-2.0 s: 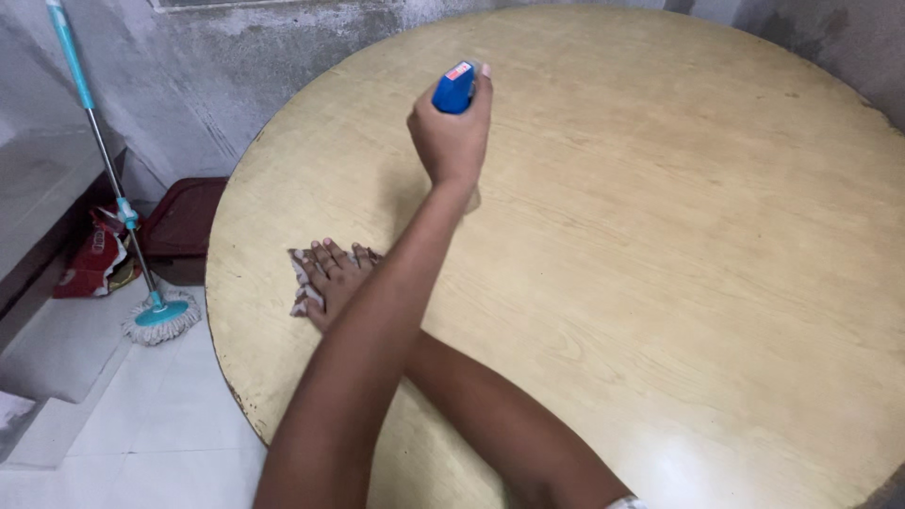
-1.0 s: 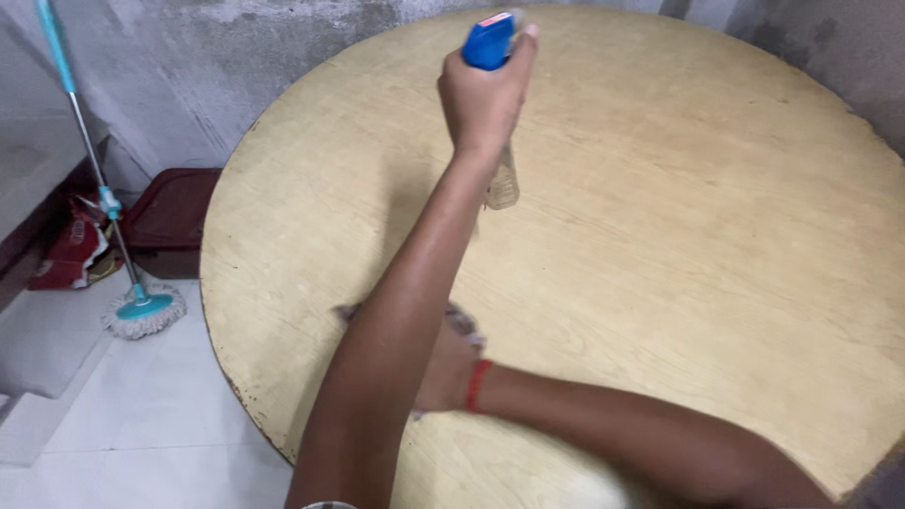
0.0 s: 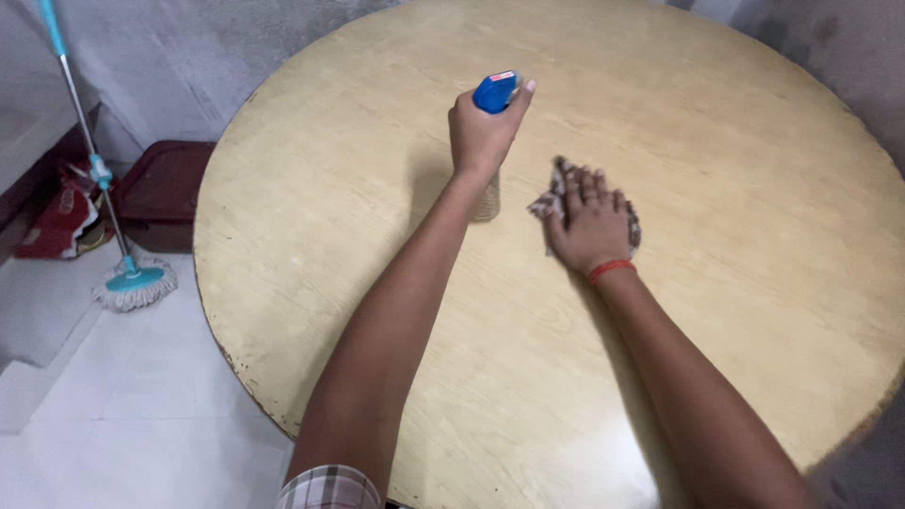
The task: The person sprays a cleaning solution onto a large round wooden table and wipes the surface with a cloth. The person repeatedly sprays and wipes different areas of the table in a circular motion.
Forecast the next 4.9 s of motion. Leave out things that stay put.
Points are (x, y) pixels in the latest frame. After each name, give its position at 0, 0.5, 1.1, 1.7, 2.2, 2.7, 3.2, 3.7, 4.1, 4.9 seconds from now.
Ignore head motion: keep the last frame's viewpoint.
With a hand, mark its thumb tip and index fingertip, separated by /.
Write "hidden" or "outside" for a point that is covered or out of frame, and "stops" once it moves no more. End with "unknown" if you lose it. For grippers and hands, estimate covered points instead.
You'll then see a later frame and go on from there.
clear spray bottle with blue nozzle: (493, 100) (496, 133) (461, 113) (458, 114) (459, 111) (455, 109) (457, 105) (449, 109) (436, 117) (442, 112)
brown and white checked cloth: (583, 212) (542, 352) (520, 261) (695, 387) (438, 414) (305, 264) (460, 215) (608, 254) (419, 327) (711, 267)
left hand: (531, 84)/(510, 106) (525, 123)/(500, 138) (491, 97)/(478, 120) (488, 97)/(480, 117) (487, 97)/(478, 114) (482, 99)/(475, 110) (481, 90)/(467, 109) (478, 96)/(467, 100) (469, 101)/(452, 117) (467, 97)/(458, 115)
right hand: (548, 213)/(572, 173) (506, 376)/(498, 304) (498, 272)/(485, 239) (653, 396)/(665, 328) (388, 473)/(359, 434) (271, 280)/(276, 229) (422, 225)/(429, 189) (574, 260)/(583, 213) (370, 360)/(359, 309) (671, 269)/(690, 221)

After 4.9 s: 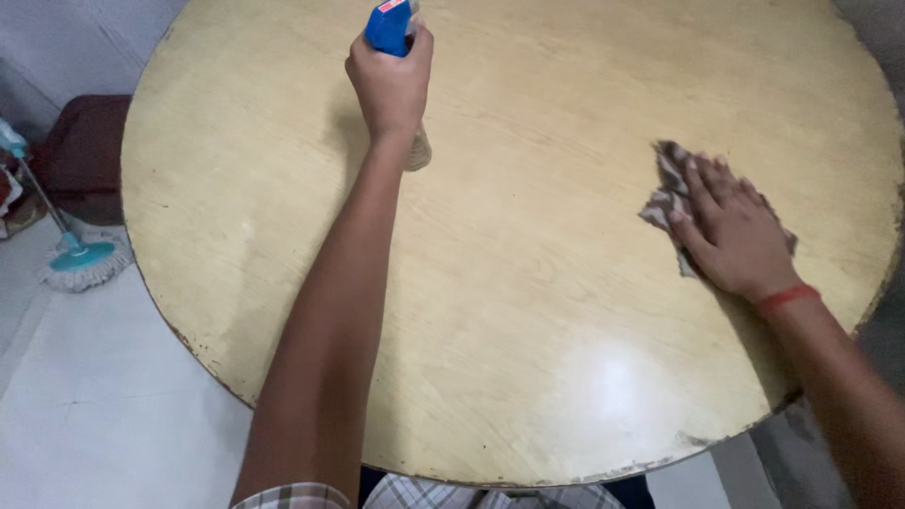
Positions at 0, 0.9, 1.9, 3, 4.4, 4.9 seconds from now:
clear spray bottle with blue nozzle: (390, 40) (393, 48) (401, 32) (363, 25) (385, 58) (319, 16)
brown and white checked cloth: (707, 212) (273, 372) (214, 208) (361, 125) (469, 354) (389, 211)
left hand: (420, 19)/(411, 43) (422, 28)/(409, 56) (428, 33)/(420, 58) (397, 5)/(392, 15) (421, 41)/(409, 51) outside/(354, 19)
right hand: (665, 217)/(684, 160) (290, 410)/(259, 369) (179, 244)/(165, 191) (348, 156)/(353, 100) (446, 396)/(418, 315) (345, 227)/(331, 193)

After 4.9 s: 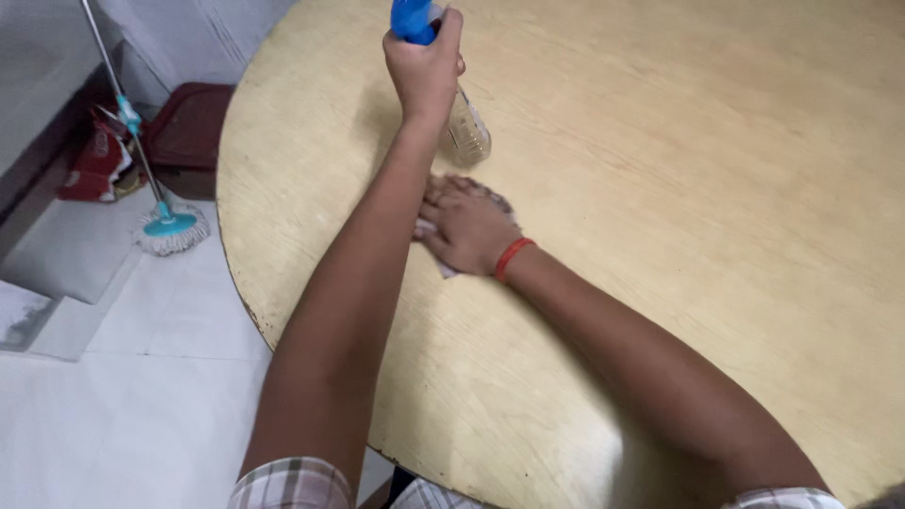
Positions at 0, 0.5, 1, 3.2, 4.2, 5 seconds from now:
clear spray bottle with blue nozzle: (417, 31) (435, 58) (473, 119) (482, 165) (474, 150) (369, 108)
brown and white checked cloth: (460, 221) (698, 129) (901, 270) (691, 414) outside (349, 335)
left hand: (455, 10)/(448, 35) (472, 40)/(456, 38) (490, 46)/(477, 69) (487, 87)/(469, 88) (486, 64)/(472, 76) unknown
right hand: (416, 232)/(407, 198) (673, 126)/(707, 104) (845, 271)/(894, 232) (660, 438)/(660, 351) outside (316, 382)/(288, 330)

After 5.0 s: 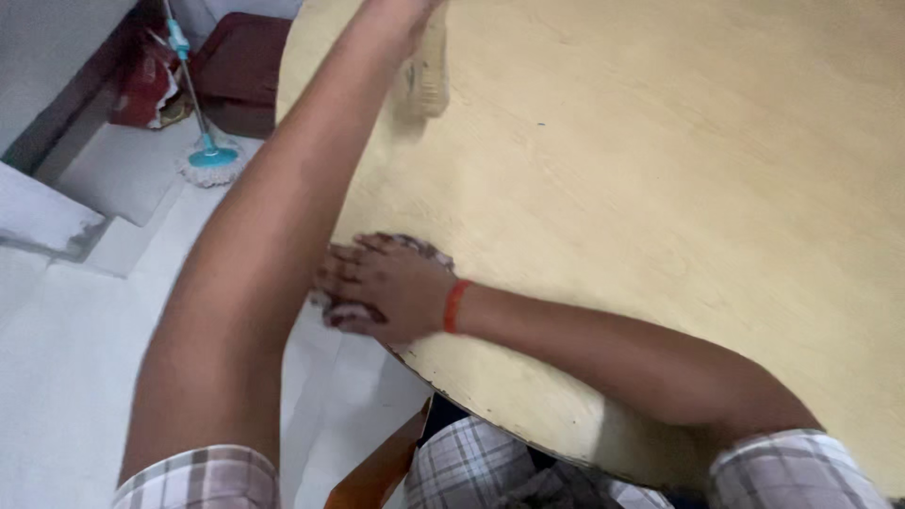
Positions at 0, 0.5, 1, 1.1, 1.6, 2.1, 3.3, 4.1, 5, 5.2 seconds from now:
clear spray bottle with blue nozzle: (411, 37) outside outside (250, 20) (379, 20) outside outside outside outside outside
brown and white checked cloth: (376, 280) (473, 62) outside outside outside (489, 17) outside (475, 10) (491, 84) (494, 10)
right hand: (341, 325)/(313, 269) (438, 72)/(444, 26) outside outside outside (468, 31)/outside outside (465, 29)/outside (456, 89)/(473, 69) (468, 20)/outside

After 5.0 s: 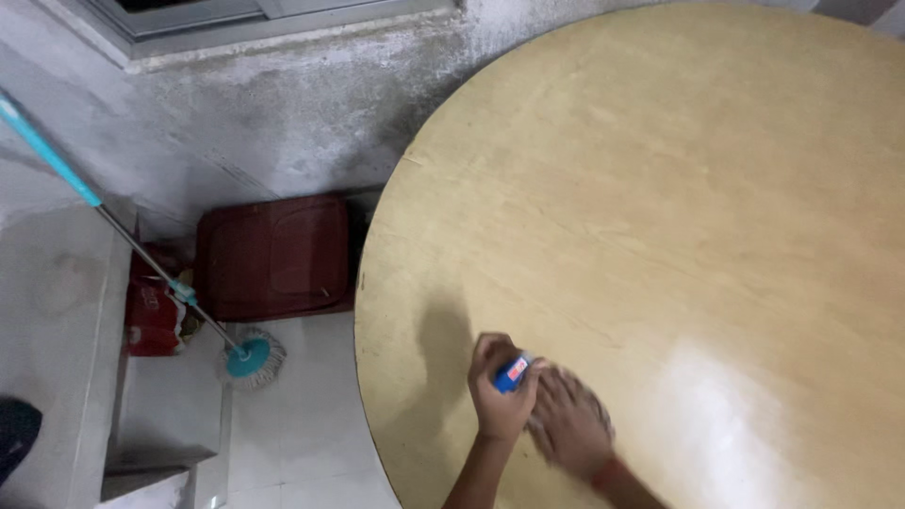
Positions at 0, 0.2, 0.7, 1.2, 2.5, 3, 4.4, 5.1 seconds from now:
clear spray bottle with blue nozzle: (509, 375) (473, 332) (409, 302) (385, 283) (375, 316) (380, 317) (376, 326) (382, 326)
brown and white checked cloth: (568, 407) (558, 341) (561, 339) (559, 334) (579, 215) (457, 277) (506, 131) (465, 274)
left hand: (529, 352)/(514, 347) (495, 322)/(476, 326) (425, 304)/(409, 309) (402, 276)/(394, 282) (394, 289)/(383, 306) (399, 295)/(387, 308) (398, 301)/(383, 317) (403, 305)/(389, 316)
right hand: (535, 419)/(540, 376) (533, 357)/(538, 312) (538, 355)/(542, 309) (535, 350)/(541, 303) (551, 221)/(582, 189) (435, 287)/(446, 247) (486, 143)/(500, 100) (442, 281)/(456, 243)

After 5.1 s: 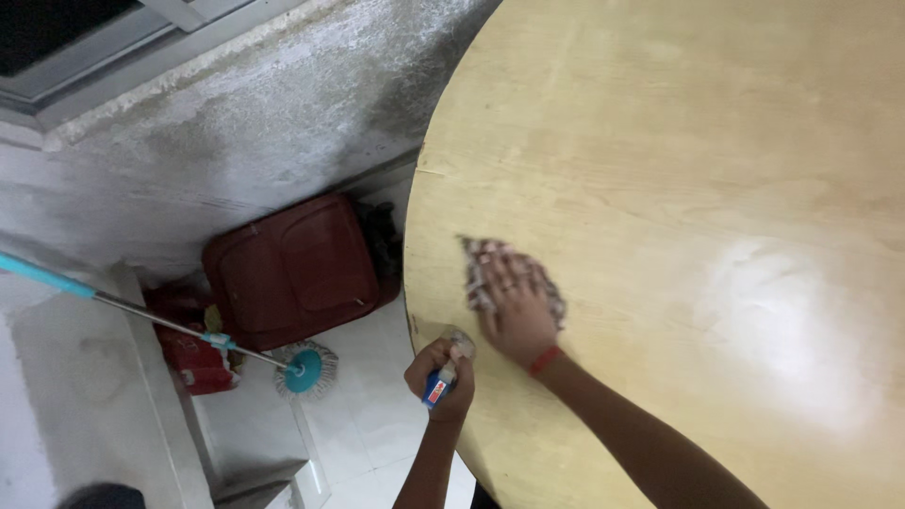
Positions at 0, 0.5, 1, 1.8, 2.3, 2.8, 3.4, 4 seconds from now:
clear spray bottle with blue nozzle: (441, 382) (459, 393) (494, 388) (490, 329) (592, 134) outside (620, 69) (584, 78)
brown and white checked cloth: (511, 286) (509, 177) (702, 167) (703, 276) (711, 280) (710, 278) (633, 17) (682, 119)
left hand: (455, 348)/(445, 368) (472, 360)/(464, 377) (516, 345)/(508, 349) (516, 296)/(512, 279) (630, 122)/(601, 150) outside/(675, 4) (658, 50)/(633, 58) (623, 56)/(605, 66)
right hand: (485, 299)/(490, 250) (481, 195)/(484, 139) (667, 170)/(719, 122) (665, 273)/(720, 233) (673, 284)/(722, 243) (664, 278)/(712, 238) (606, 29)/outside (647, 125)/(679, 70)

